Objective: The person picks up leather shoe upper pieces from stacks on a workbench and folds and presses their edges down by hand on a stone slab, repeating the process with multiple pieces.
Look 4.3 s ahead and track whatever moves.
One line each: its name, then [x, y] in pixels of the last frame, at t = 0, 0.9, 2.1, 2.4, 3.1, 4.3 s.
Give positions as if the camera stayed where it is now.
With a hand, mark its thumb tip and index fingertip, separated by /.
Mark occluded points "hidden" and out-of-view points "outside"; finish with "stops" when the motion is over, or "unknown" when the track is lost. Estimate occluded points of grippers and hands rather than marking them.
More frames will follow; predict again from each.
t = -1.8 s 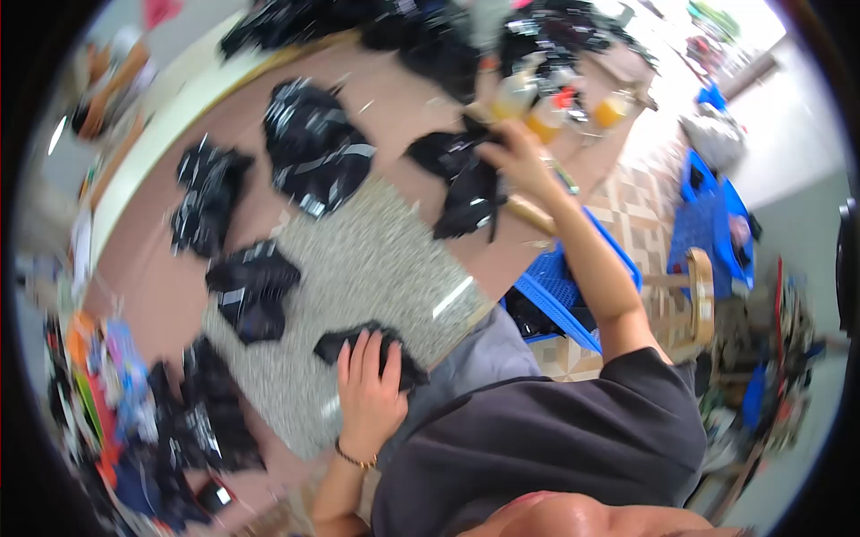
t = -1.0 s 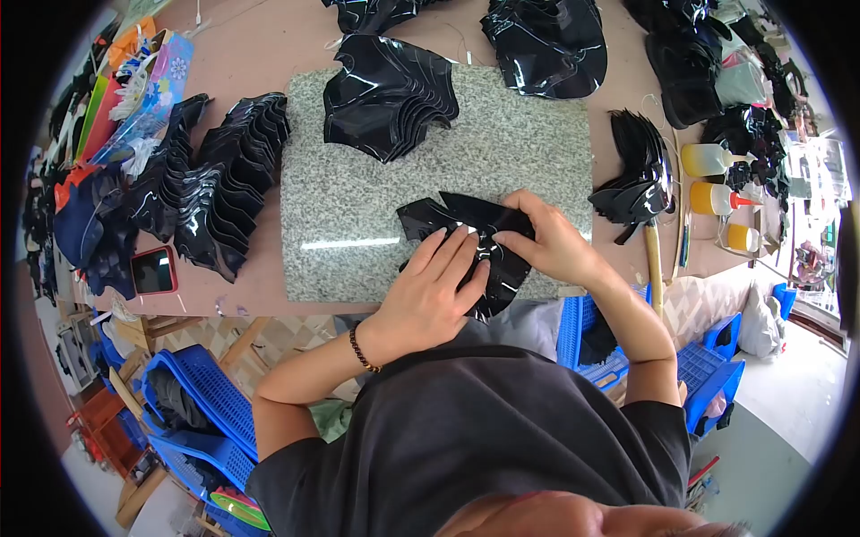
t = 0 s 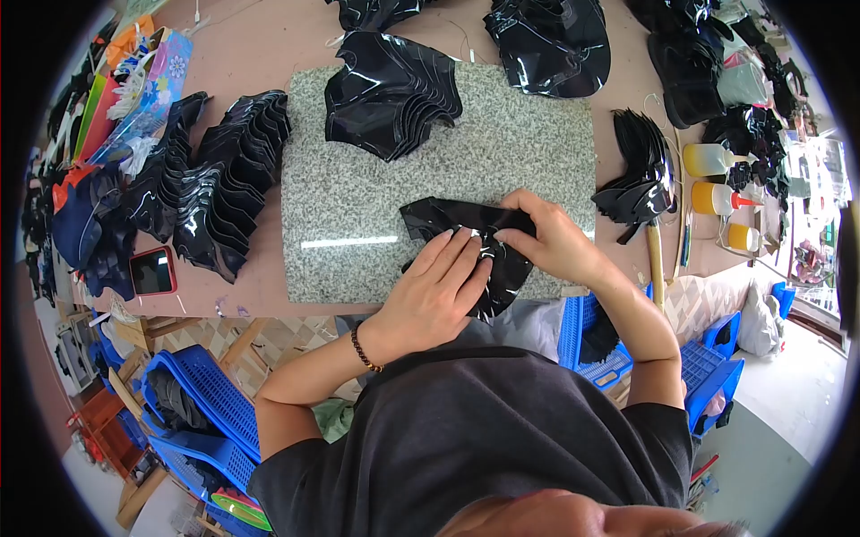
glossy black leather shoe upper panel: [451, 248] [452, 249] [456, 252] [458, 267] [464, 282] [471, 275]
curved black leather strip: [509, 231] [507, 232] [496, 226] [491, 220] [480, 227] [486, 210]
left hand: [471, 304]/[485, 261] [467, 311]/[485, 267] [479, 313]/[488, 268] [429, 232]/[393, 195] [453, 243]/[446, 219] [456, 226]/[438, 223]
right hand: [500, 235]/[502, 212] [503, 235]/[503, 211] [467, 208]/[454, 193] [468, 209]/[460, 191] [473, 224]/[469, 215] [484, 227]/[483, 205]

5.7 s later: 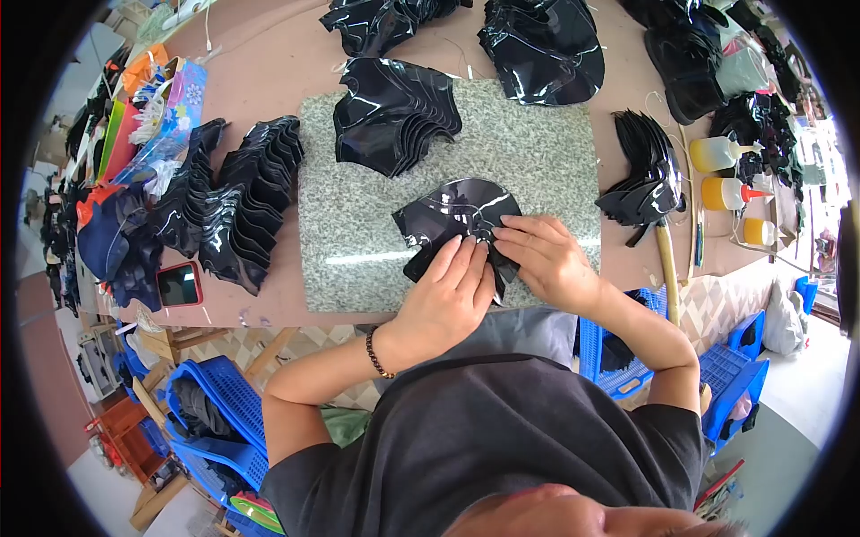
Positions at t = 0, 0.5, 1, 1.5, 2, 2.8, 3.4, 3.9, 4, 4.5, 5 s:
glossy black leather shoe upper panel: [454, 239] [451, 247] [452, 247] [452, 247] [453, 246] [476, 242] [449, 273] [547, 98] [561, 82] [561, 82] [552, 78]
curved black leather strip: [494, 201] [494, 203] [495, 203] [496, 203] [499, 204] [526, 208] [489, 255] [609, 72] [608, 70] [608, 70] [594, 65]
left hand: [477, 292]/[483, 265] [481, 320]/[484, 275] [479, 319]/[485, 278] [477, 319]/[489, 282] [480, 328]/[487, 282] [444, 238]/[453, 193] [421, 249]/[452, 221] [343, 185]/[335, 139] [377, 149]/[370, 123] [404, 173]/[394, 135] [380, 165]/[391, 132]
right hand: [520, 266]/[503, 243] [519, 281]/[503, 254] [521, 277]/[509, 257] [528, 285]/[511, 261] [504, 334]/[500, 283] [511, 227]/[495, 220] [503, 255]/[502, 232] [571, 135]/[554, 139] [556, 113]/[538, 117] [552, 155]/[569, 126] [540, 128]/[535, 90]

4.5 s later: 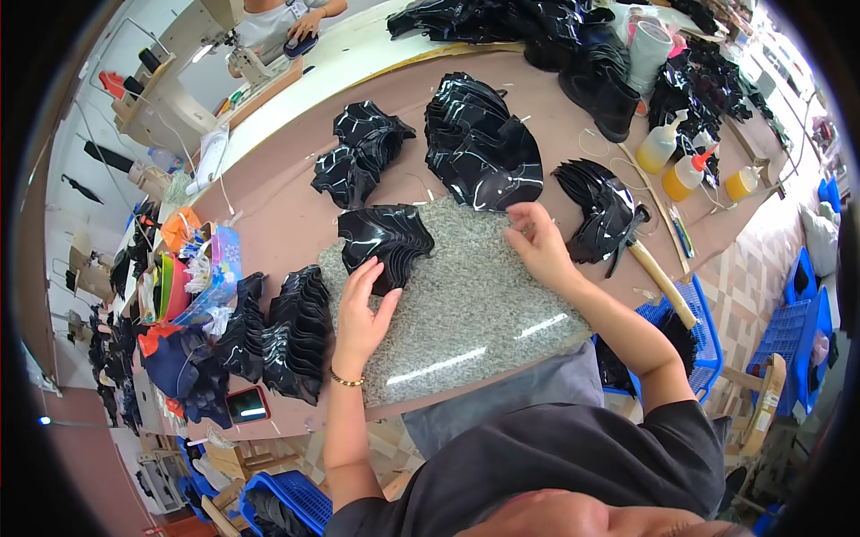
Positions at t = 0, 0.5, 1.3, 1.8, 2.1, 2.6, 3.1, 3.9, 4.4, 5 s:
glossy black leather shoe upper panel: [492, 180] [480, 177] stops
curved black leather strip: [521, 148] [507, 148] [501, 144] stops
glossy black leather shoe upper panel: [374, 242] [371, 244] [321, 245] [464, 332] [464, 335] [460, 338] [460, 338] [460, 338] [466, 332] [476, 341]
curved black leather strip: hidden hidden [611, 193] [620, 185] [637, 195] [501, 248] [502, 255] [508, 255] [515, 251] [549, 302]
left hand: [396, 291]/[382, 266] [380, 289]/[379, 264] [322, 256]/[319, 245] [483, 370]/[492, 332] [485, 381]/[486, 331] [492, 504]/[504, 492] [513, 492]/[531, 479] [484, 420]/[483, 370] [472, 376]/[478, 336] [500, 370]/[503, 342]
right hand: [505, 237]/[510, 207] [490, 219]/[472, 193] [606, 196]/[615, 172] [616, 194]/[634, 161] [623, 198]/[628, 177] [488, 251]/[486, 236] [489, 258]/[487, 246] [496, 255]/[490, 240] [504, 249]/[496, 224] [533, 311]/[527, 293]

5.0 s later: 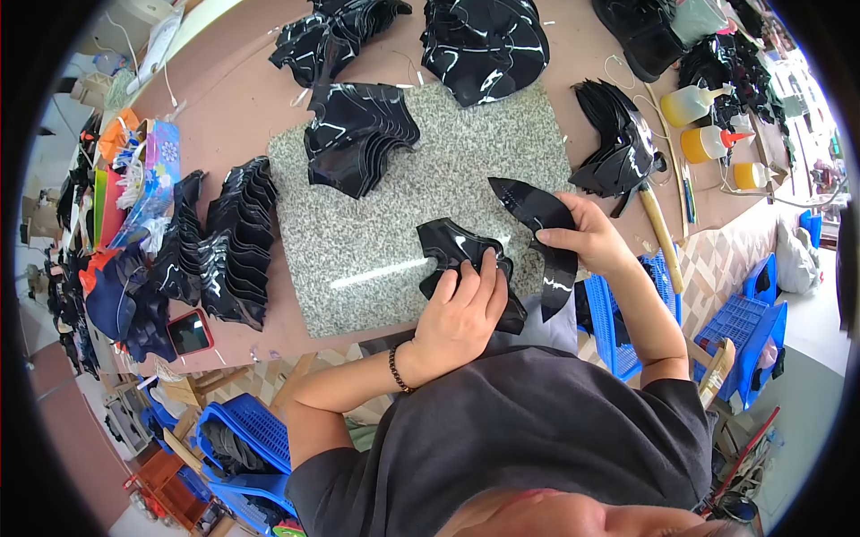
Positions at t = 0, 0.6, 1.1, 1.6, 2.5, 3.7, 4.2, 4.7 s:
glossy black leather shoe upper panel: [468, 268] [459, 270] [457, 270] [457, 268] [457, 272] [467, 288] [472, 305] [471, 315]
curved black leather strip: [555, 232] [521, 243] [518, 244] [511, 252] [507, 243] [506, 248] [497, 245] [482, 259]
left hand: [487, 304]/[494, 271] [503, 339]/[494, 280] [509, 340]/[491, 278] [507, 338]/[493, 281] [516, 333]/[496, 280] [460, 268]/[429, 217] [454, 272]/[434, 216] [447, 275]/[449, 262]
right hand: [536, 239]/[529, 216] [506, 258]/[498, 234] [505, 258]/[498, 236] [508, 259]/[505, 239] [489, 230]/[475, 212] [492, 246]/[482, 230] [482, 250]/[476, 239] [472, 266]/[472, 255]

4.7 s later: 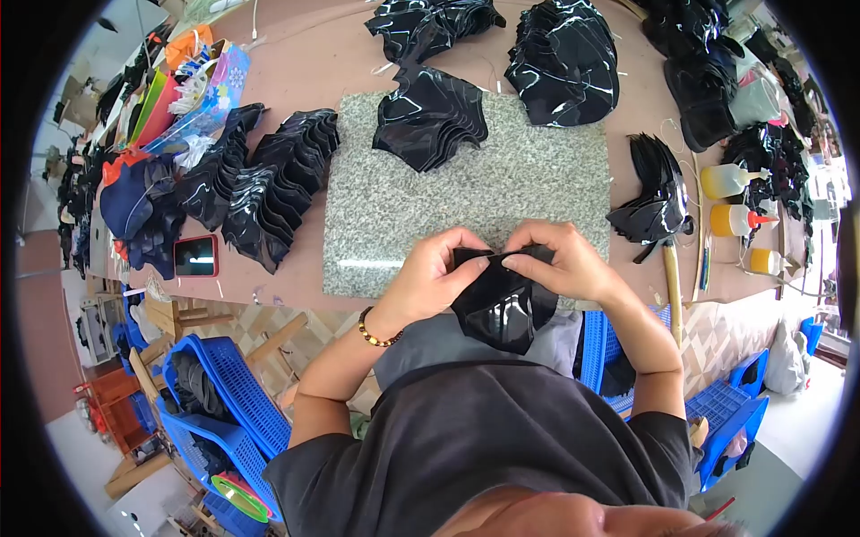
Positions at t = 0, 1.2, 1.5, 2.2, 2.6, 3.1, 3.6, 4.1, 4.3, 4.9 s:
glossy black leather shoe upper panel: [497, 306] [495, 299] [494, 294] [490, 287] [487, 251] [484, 251] [483, 250] [482, 251] [482, 248] [484, 231]
curved black leather strip: [517, 260] [516, 253] [511, 244] [507, 231] [521, 210] [523, 215] [523, 214] [523, 215] [525, 214] [532, 197]
left hand: [480, 267]/[485, 256] [487, 248]/[485, 244] [486, 232]/[488, 227] [480, 222]/[481, 217] [518, 336]/[520, 250] [498, 298]/[509, 272] [499, 297]/[508, 273] [496, 297]/[506, 273] [492, 295]/[505, 272] [495, 296]/[505, 263]
right hand: [508, 264]/[510, 254] [507, 252]/[510, 240] [513, 255]/[517, 242] [508, 246]/[505, 215] [559, 277]/[534, 239] [544, 269]/[534, 250] [544, 264]/[535, 248] [541, 275]/[530, 260] [542, 276]/[531, 261] [545, 264]/[531, 247]

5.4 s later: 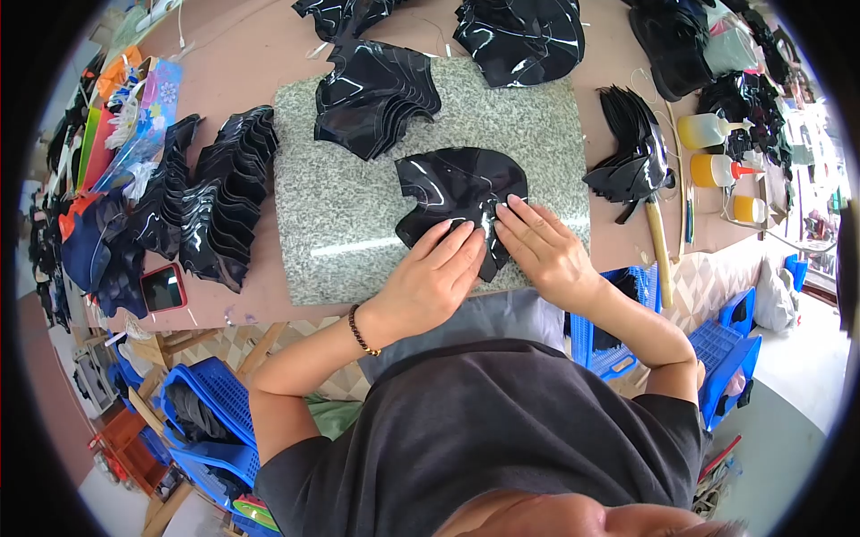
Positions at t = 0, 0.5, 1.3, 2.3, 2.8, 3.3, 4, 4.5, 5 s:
glossy black leather shoe upper panel: [450, 212] [450, 212] [460, 221] [466, 240] [465, 244] [463, 243] [513, 53] stops
curved black leather strip: [503, 169] [504, 171] [509, 175] [487, 183] [479, 183] [483, 183] [575, 35] stops
left hand: [470, 280]/[480, 249] [468, 278]/[485, 253] [483, 195]/[490, 142] [425, 200]/[417, 187] [428, 199]/[422, 182] [397, 190]/[408, 162] [395, 147]/[374, 106] [377, 148]/[362, 107] [380, 141]/[371, 100]
right hand: [521, 257]/[504, 225] [521, 265]/[507, 230] [479, 278]/[477, 228] [489, 205]/[492, 187] [488, 208]/[492, 191] [488, 209]/[490, 187] [517, 106]/[533, 62] [555, 112]/[567, 73] [655, 162]/[663, 146]

